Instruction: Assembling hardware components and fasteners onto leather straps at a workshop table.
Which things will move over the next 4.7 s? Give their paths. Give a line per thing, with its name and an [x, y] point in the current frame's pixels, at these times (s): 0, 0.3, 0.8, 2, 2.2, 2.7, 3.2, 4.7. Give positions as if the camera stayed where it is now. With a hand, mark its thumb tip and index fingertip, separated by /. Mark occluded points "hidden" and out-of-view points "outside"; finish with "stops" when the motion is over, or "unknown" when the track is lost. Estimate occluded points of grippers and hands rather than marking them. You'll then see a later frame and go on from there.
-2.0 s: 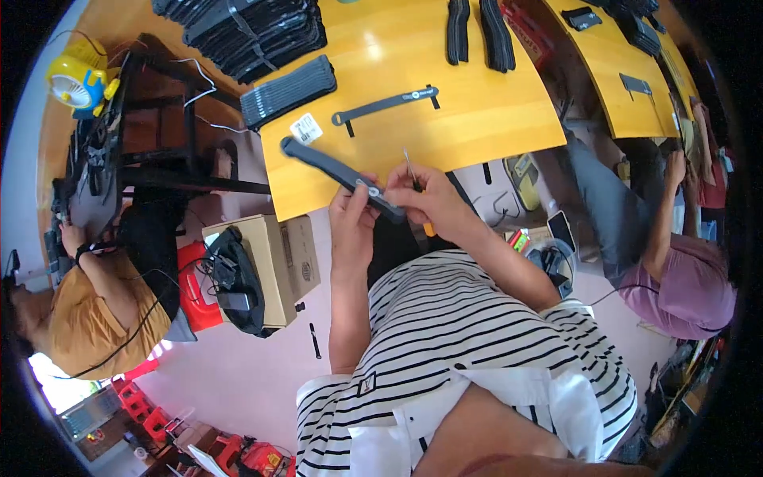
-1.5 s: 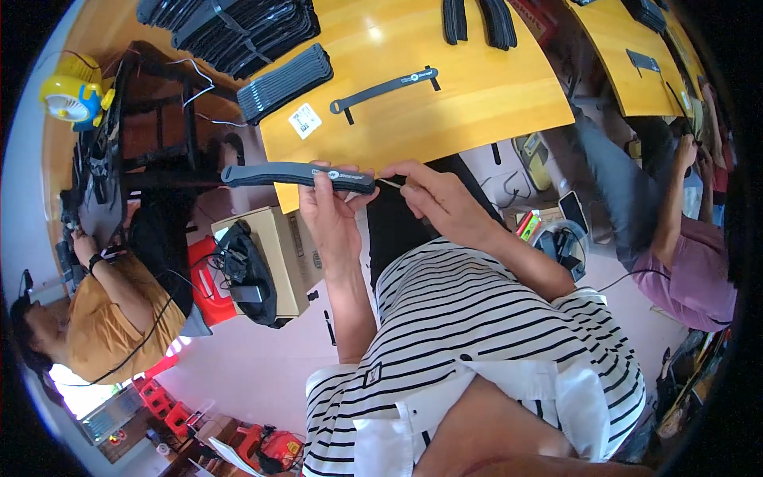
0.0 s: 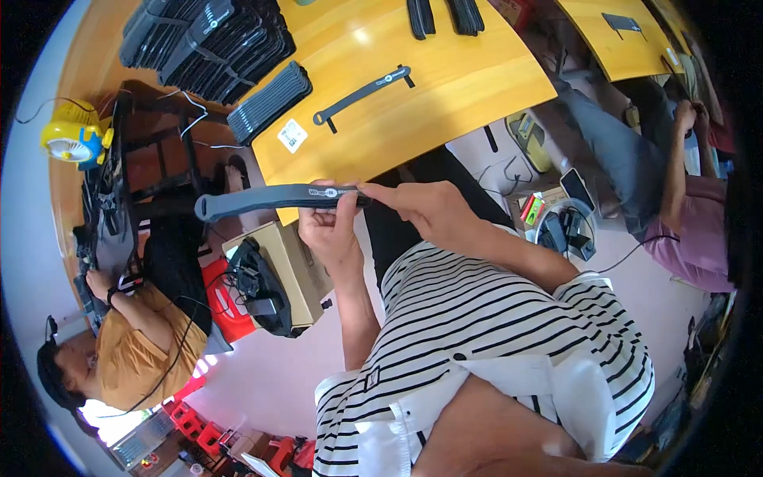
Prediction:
small stack of black logo straps: [281, 197] [298, 188] [303, 183] [305, 195] [308, 197] [330, 184] [310, 194] [333, 181]
left hand: [348, 190]/[329, 180] [351, 194]/[337, 182] [365, 190]/[351, 177] [375, 194]/[361, 180] [371, 196]/[361, 182] [373, 195]/[375, 183] [390, 201]/[379, 186] [364, 192]/[378, 190]
right hand: [401, 205]/[366, 180] [402, 215]/[366, 188] [408, 208]/[379, 181] [404, 204]/[379, 182] [405, 202]/[380, 179] [415, 206]/[384, 183] [411, 211]/[387, 187] [412, 201]/[393, 186]

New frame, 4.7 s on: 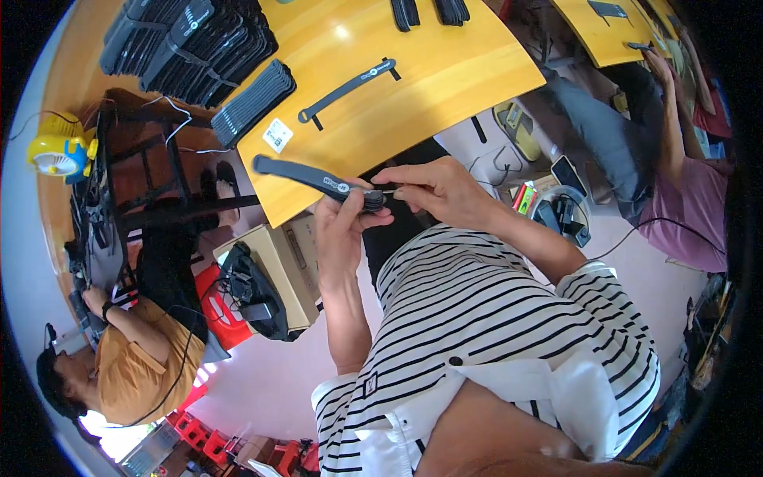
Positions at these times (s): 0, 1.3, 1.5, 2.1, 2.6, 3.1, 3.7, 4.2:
small stack of black logo straps: [320, 180] [366, 154] [379, 158] [415, 161] [429, 149] [426, 145] [317, 247] [288, 188]
single black strap with white logo: hidden hidden hidden hidden hidden hidden [610, 66] [546, 108]
small screwdriver with orange and black handle: [391, 192] hidden hidden hidden hidden hidden [622, 102] [594, 115]
left hand: [352, 189]/[367, 186] [396, 201]/[400, 182] [397, 207]/[403, 186] [423, 217]/[438, 209] [437, 209]/[450, 197] [432, 193]/[442, 201] [314, 296]/[327, 299] [315, 207]/[334, 195]
right hand: [402, 196]/[381, 181] [423, 197]/[398, 188] [428, 181]/[406, 165] [439, 229]/[436, 214] [446, 193]/[453, 199] [438, 179]/[447, 180] [624, 48]/[627, 62] [589, 72]/[590, 91]

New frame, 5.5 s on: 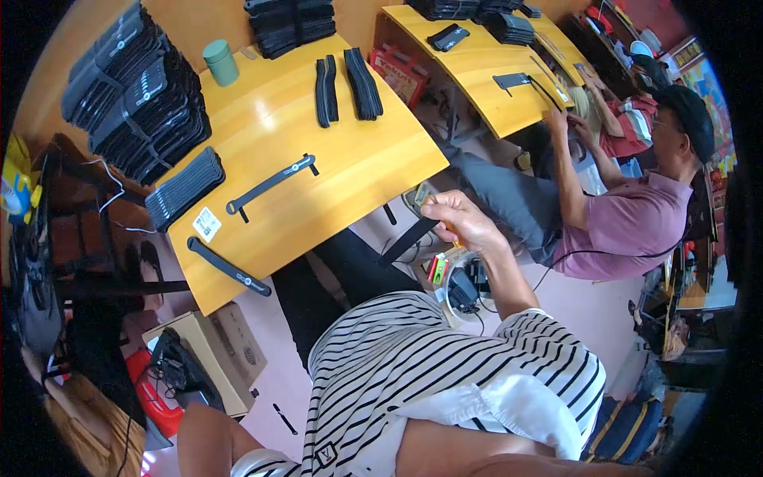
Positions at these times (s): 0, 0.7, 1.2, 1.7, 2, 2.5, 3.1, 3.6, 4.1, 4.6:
single black strap with white logo: [408, 238] [360, 287] [324, 243] [319, 235] [317, 230] [286, 199] [279, 186] stops
small screwdriver with orange and black handle: [446, 227] [417, 215] [395, 206] [399, 201] [396, 195] [357, 169] [340, 153] stops
right hand: [439, 206]/[447, 220] [375, 268]/[380, 261] [372, 210]/[376, 220] [375, 197]/[376, 200] [374, 207]/[372, 201] [335, 177]/[336, 175] [322, 164]/[324, 163] stops

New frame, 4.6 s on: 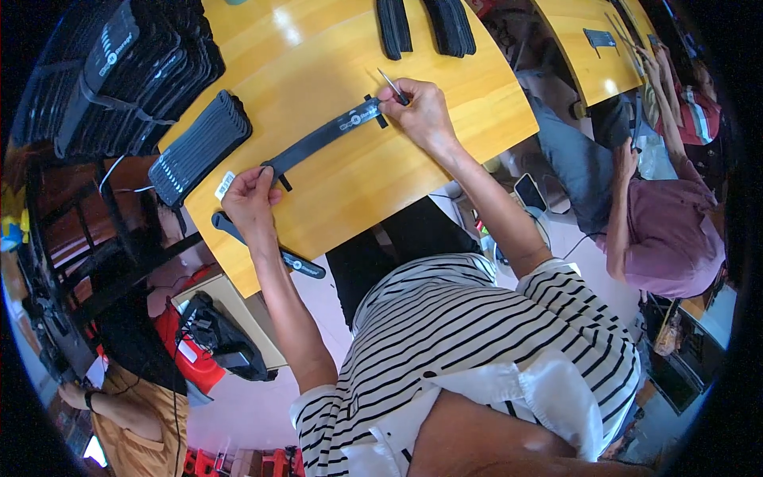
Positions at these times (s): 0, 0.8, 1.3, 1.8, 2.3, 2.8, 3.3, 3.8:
small screwdriver with orange and black handle: [402, 98] [400, 96] [396, 97] [394, 96] [380, 91] [381, 86] [373, 91] [274, 165]
left hand: [267, 168]/[265, 168] [269, 167]/[266, 168] [270, 165]/[266, 167] [270, 163]/[262, 171] [266, 162]/[261, 168] [263, 160]/[258, 163] [267, 165]/[259, 169] [256, 156]/[263, 162]
right hand: [386, 103]/[385, 101] [386, 101]/[385, 99] [385, 98]/[384, 97] [384, 99]/[383, 97] [376, 96]/[374, 93] [373, 92]/[372, 91] [374, 100]/[371, 95] [274, 179]/[277, 158]

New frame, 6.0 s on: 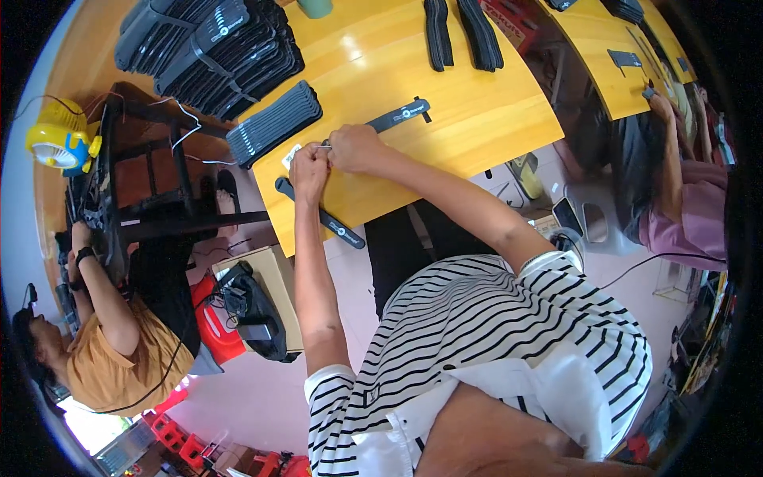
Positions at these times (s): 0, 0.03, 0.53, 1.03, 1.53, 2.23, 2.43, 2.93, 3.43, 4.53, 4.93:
small screwdriver with orange and black handle: [328, 147] [328, 147] [347, 139] [358, 128] [384, 132] [438, 124] [438, 126] [441, 123] [431, 95] stops
left hand: [325, 149]/[328, 159] [324, 148]/[328, 159] [326, 145]/[329, 159] [321, 149]/[327, 158] [333, 147]/[322, 142] [326, 143]/[319, 139] [325, 140]/[321, 138] [322, 142]/[319, 143] [326, 145]/[323, 143] [321, 149]/[316, 153] [331, 134]/[321, 130]
right hand: [330, 152]/[343, 145] [330, 151]/[344, 145] [338, 146]/[352, 151] [350, 136]/[358, 149] [371, 135]/[374, 144] [422, 126]/[421, 132] [422, 127]/[421, 133] [425, 126]/[423, 131] [420, 104]/[428, 104] stops

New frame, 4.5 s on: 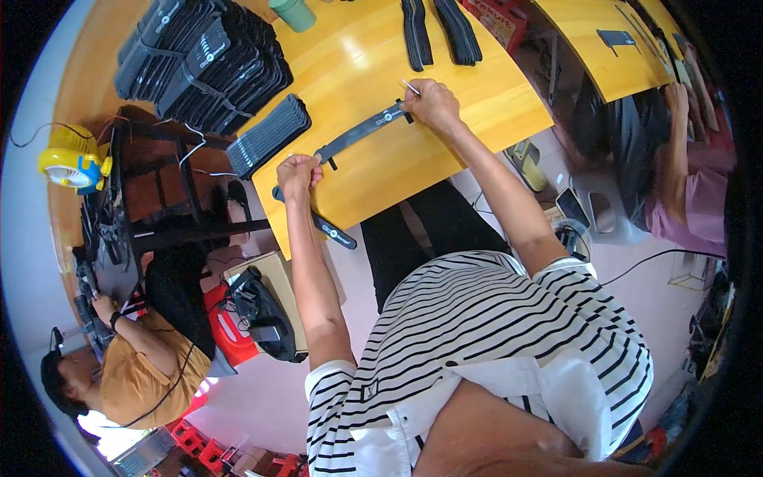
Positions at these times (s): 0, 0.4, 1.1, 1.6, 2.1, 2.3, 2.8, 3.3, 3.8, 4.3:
small stack of black logo straps: [315, 219] [315, 219] [315, 219] [315, 219] [315, 219] [315, 219] [315, 219] [315, 219] [315, 223] [292, 236]
small screwdriver with orange and black handle: [416, 92] [414, 93] [419, 92] [410, 89] [638, 4] hidden [662, 83] [392, 207] [351, 227] [367, 227]
left hand: [316, 156]/[312, 160] [320, 142]/[311, 138] [372, 160]/[331, 142] [326, 165]/[292, 147] [92, 303]/[101, 263] [72, 283]/[79, 240] [73, 280]/[71, 242] [104, 348]/[104, 321] [337, 248]/[348, 243] [314, 235]/[323, 227]

